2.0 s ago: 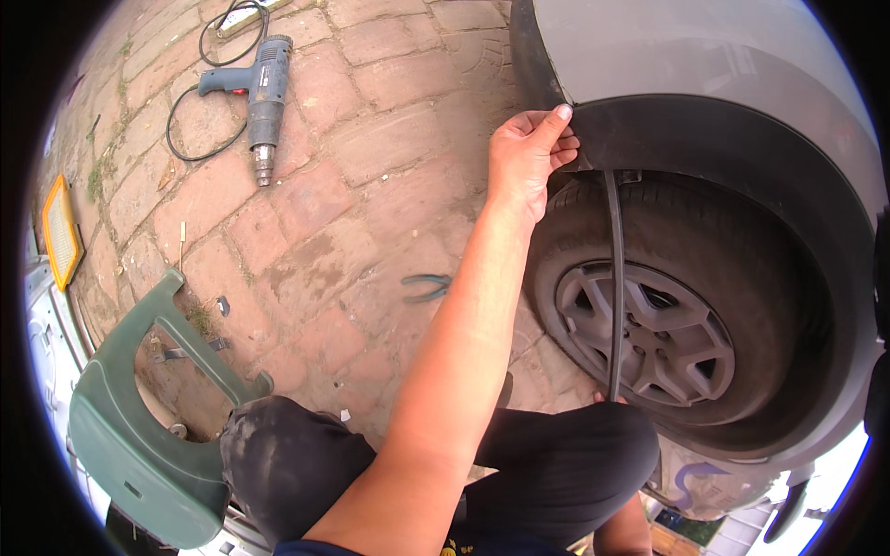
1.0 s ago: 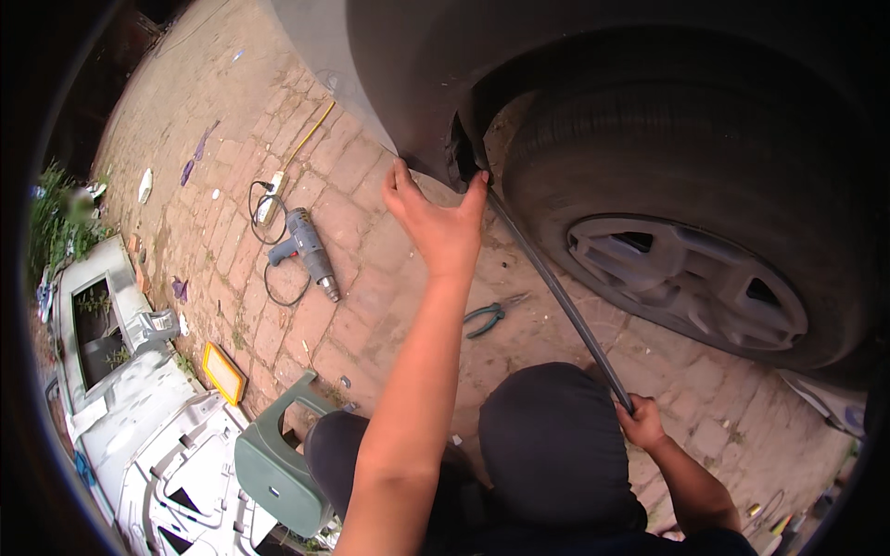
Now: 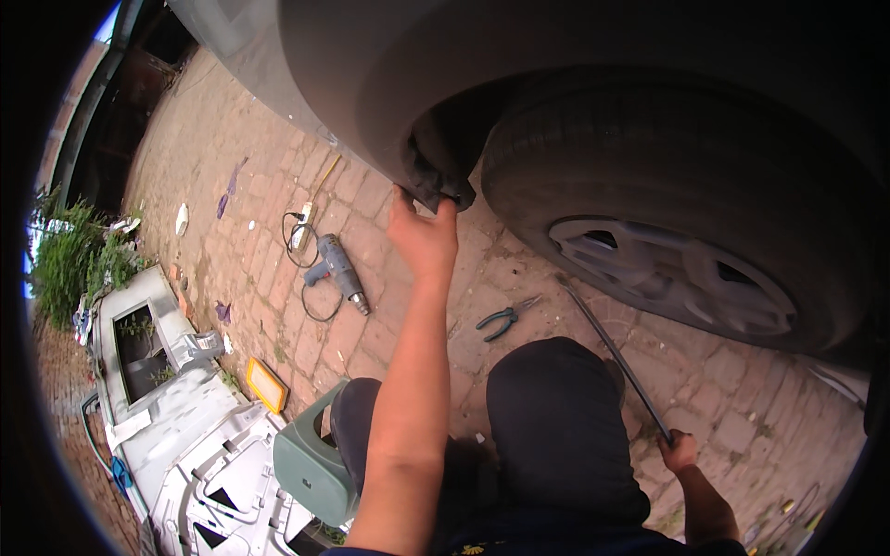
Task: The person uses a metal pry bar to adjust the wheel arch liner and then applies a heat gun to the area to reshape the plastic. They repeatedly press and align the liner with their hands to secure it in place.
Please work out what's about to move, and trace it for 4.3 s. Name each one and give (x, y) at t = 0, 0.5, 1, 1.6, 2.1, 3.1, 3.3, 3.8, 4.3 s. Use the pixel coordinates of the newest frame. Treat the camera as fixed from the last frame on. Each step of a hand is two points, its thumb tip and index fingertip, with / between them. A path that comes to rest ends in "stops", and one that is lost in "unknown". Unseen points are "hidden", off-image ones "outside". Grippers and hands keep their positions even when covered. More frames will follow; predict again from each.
metal pry bar: (620, 361) (616, 355) (588, 348) (568, 337) (566, 328) (564, 335) (561, 319) (563, 354) (571, 339)
black plastic wheel arch trim: (389, 139) (371, 126) (341, 109) (321, 94) (309, 94) (320, 94) (310, 95) (314, 94) (329, 107)
left hand: (444, 199)/(407, 183) (440, 203)/(407, 183) (432, 201)/(409, 193) (426, 203)/(406, 191) (426, 201)/(409, 189) (432, 202)/(394, 183) (429, 196)/(389, 177) (428, 202)/(394, 177) (433, 199)/(397, 178)
right hand: (658, 437)/(667, 443) (646, 423)/(654, 425) (647, 428)/(654, 438) (639, 422)/(647, 437) (640, 424)/(648, 439) (597, 379)/(605, 397) (602, 370)/(617, 380) (611, 413)/(621, 445) (608, 363)/(618, 404)

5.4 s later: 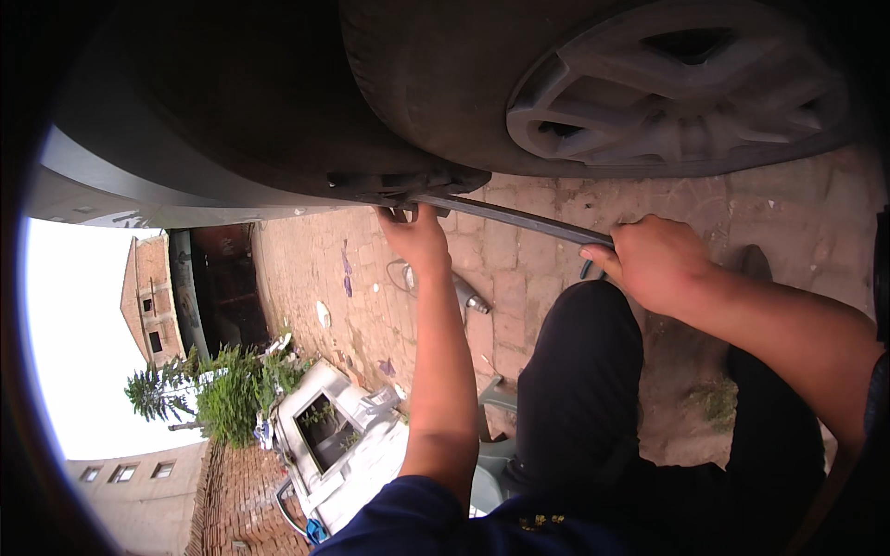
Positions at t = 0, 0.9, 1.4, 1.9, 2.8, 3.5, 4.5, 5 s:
metal pry bar: (584, 236) (594, 234) (585, 239) (577, 243) (582, 259) (559, 236) (569, 252) (548, 234)
black plastic wheel arch trim: (306, 199) (319, 218) (314, 217) (310, 219) (306, 218) (306, 219) (298, 217) (297, 216)
left hand: (422, 193)/(384, 187) (415, 208)/(391, 193) (413, 202)/(393, 194) (414, 202)/(395, 198) (417, 207)/(394, 197) (420, 208)/(396, 198) (387, 203)/(354, 198) (385, 205)/(355, 201)
right hand: (588, 251)/(634, 268) (627, 247)/(670, 285) (601, 241)/(652, 285) (591, 256)/(638, 281) (612, 269)/(659, 305) (569, 237)/(636, 263) (593, 258)/(653, 295) (563, 240)/(628, 262)

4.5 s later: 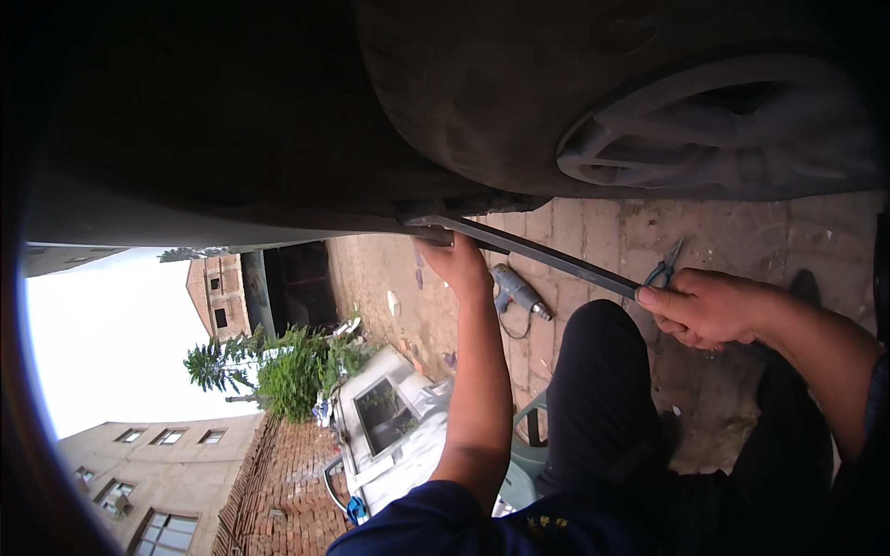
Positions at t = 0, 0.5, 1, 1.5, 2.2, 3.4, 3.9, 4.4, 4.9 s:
metal pry bar: (619, 285) (602, 264) (620, 272) (616, 265) (590, 240) (589, 249) (578, 232) (576, 271) (547, 244)
black plastic wheel arch trim: (369, 228) (368, 226) (371, 229) (364, 225) (360, 225) (352, 225) (347, 227) (345, 233) (337, 233)
left hand: (454, 218)/(423, 210) (453, 219)/(424, 212) (421, 214)/(394, 206) (423, 221)/(400, 206) (427, 226)/(402, 209) (407, 230)/(378, 211) (405, 231)/(379, 209) (404, 236)/(379, 214) (406, 225)/(379, 212)
right hand: (640, 293)/(694, 333) (615, 271)/(676, 297) (615, 285)/(662, 295) (633, 266)/(686, 299) (598, 247)/(651, 275) (592, 256)/(647, 282) (572, 231)/(633, 269) (575, 287)/(615, 303) (533, 246)/(595, 281)

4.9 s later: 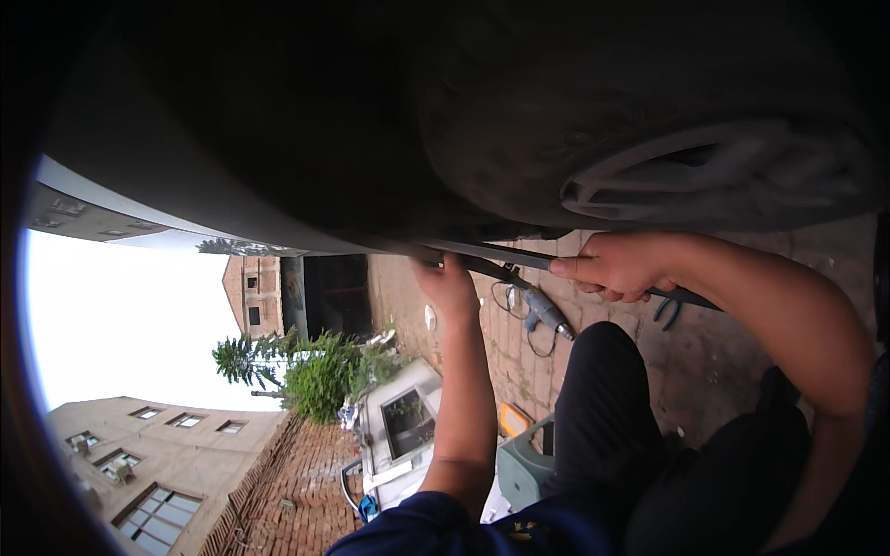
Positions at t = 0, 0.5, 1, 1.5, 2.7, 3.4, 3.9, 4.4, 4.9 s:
metal pry bar: (559, 265) (569, 270) (564, 259) (553, 260) (637, 231) (826, 309) (836, 337) (652, 336) (652, 336)
black plastic wheel arch trim: (389, 246) (387, 243) (389, 243) (388, 243) (442, 261) (477, 248) (489, 253) stops
left hand: (449, 244)/(426, 231) (432, 233)/(398, 231) (436, 234)/(404, 226) (434, 230)/(402, 226) (512, 268)/(449, 260) (540, 266)/(534, 257) (536, 264)/(552, 236) (534, 366)/(533, 350) (531, 448)/(533, 444)
right hand: (547, 267)/(598, 298) (561, 287)/(601, 288) (558, 263)/(615, 287) (504, 256)/(554, 283) (631, 245)/(680, 276) (822, 319)/(843, 333) (816, 309)/(824, 296) (661, 345)/(669, 308) (591, 400)/(600, 366)

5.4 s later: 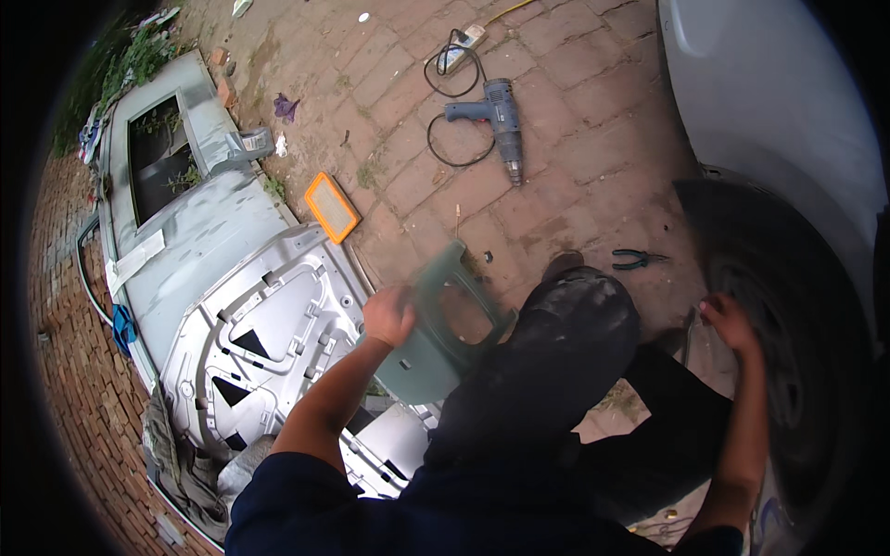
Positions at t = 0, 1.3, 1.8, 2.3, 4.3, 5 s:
black plastic wheel arch trim: (730, 208) (730, 208) (730, 208) hidden (739, 226) (731, 226)
green plastic stool: (434, 334) (477, 276) stops
left hand: (409, 309)/(406, 291) (233, 144)/(255, 119) outside (449, 64)/(466, 61) (693, 189)/(712, 203) (686, 186)/(717, 200)
right hand: (700, 305)/(702, 305) (611, 288)/(622, 289) (590, 238)/(612, 246) (711, 156)/(704, 100) (805, 266)/(785, 240) (807, 278)/(781, 236)

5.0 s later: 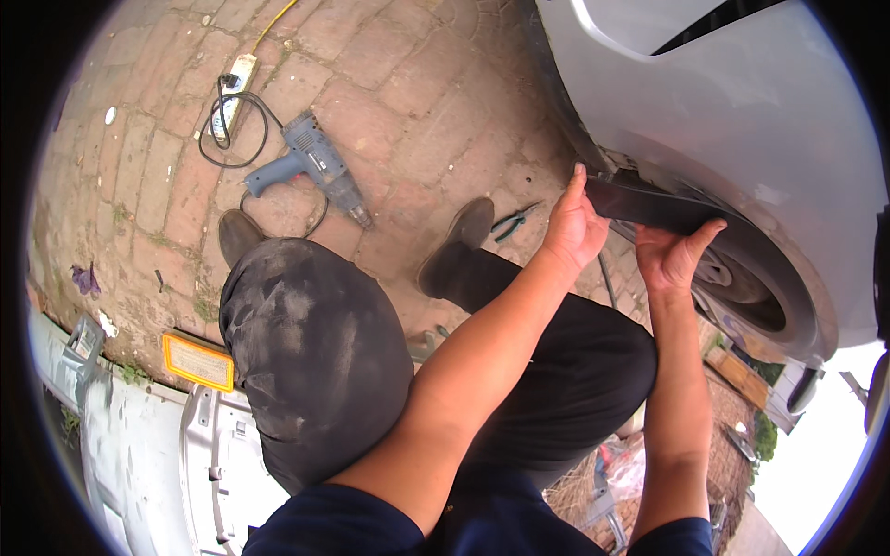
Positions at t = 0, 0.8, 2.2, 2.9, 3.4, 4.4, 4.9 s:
black plastic wheel arch trim: (651, 206) (648, 206) (633, 160) (637, 91) stops
left hand: (576, 164)/(604, 160) (572, 166)/(584, 172) (597, 199)/(562, 150) (573, 185)/(554, 143) (574, 181)/(556, 134) (578, 180)/(564, 142) (574, 182)/(560, 144)
right hand: (727, 225)/(681, 178) (725, 235)/(678, 181) (591, 176)/(584, 162) (580, 158)/(580, 144) (619, 148)/(607, 154) (603, 140)/(598, 116) (635, 134)/(598, 119)

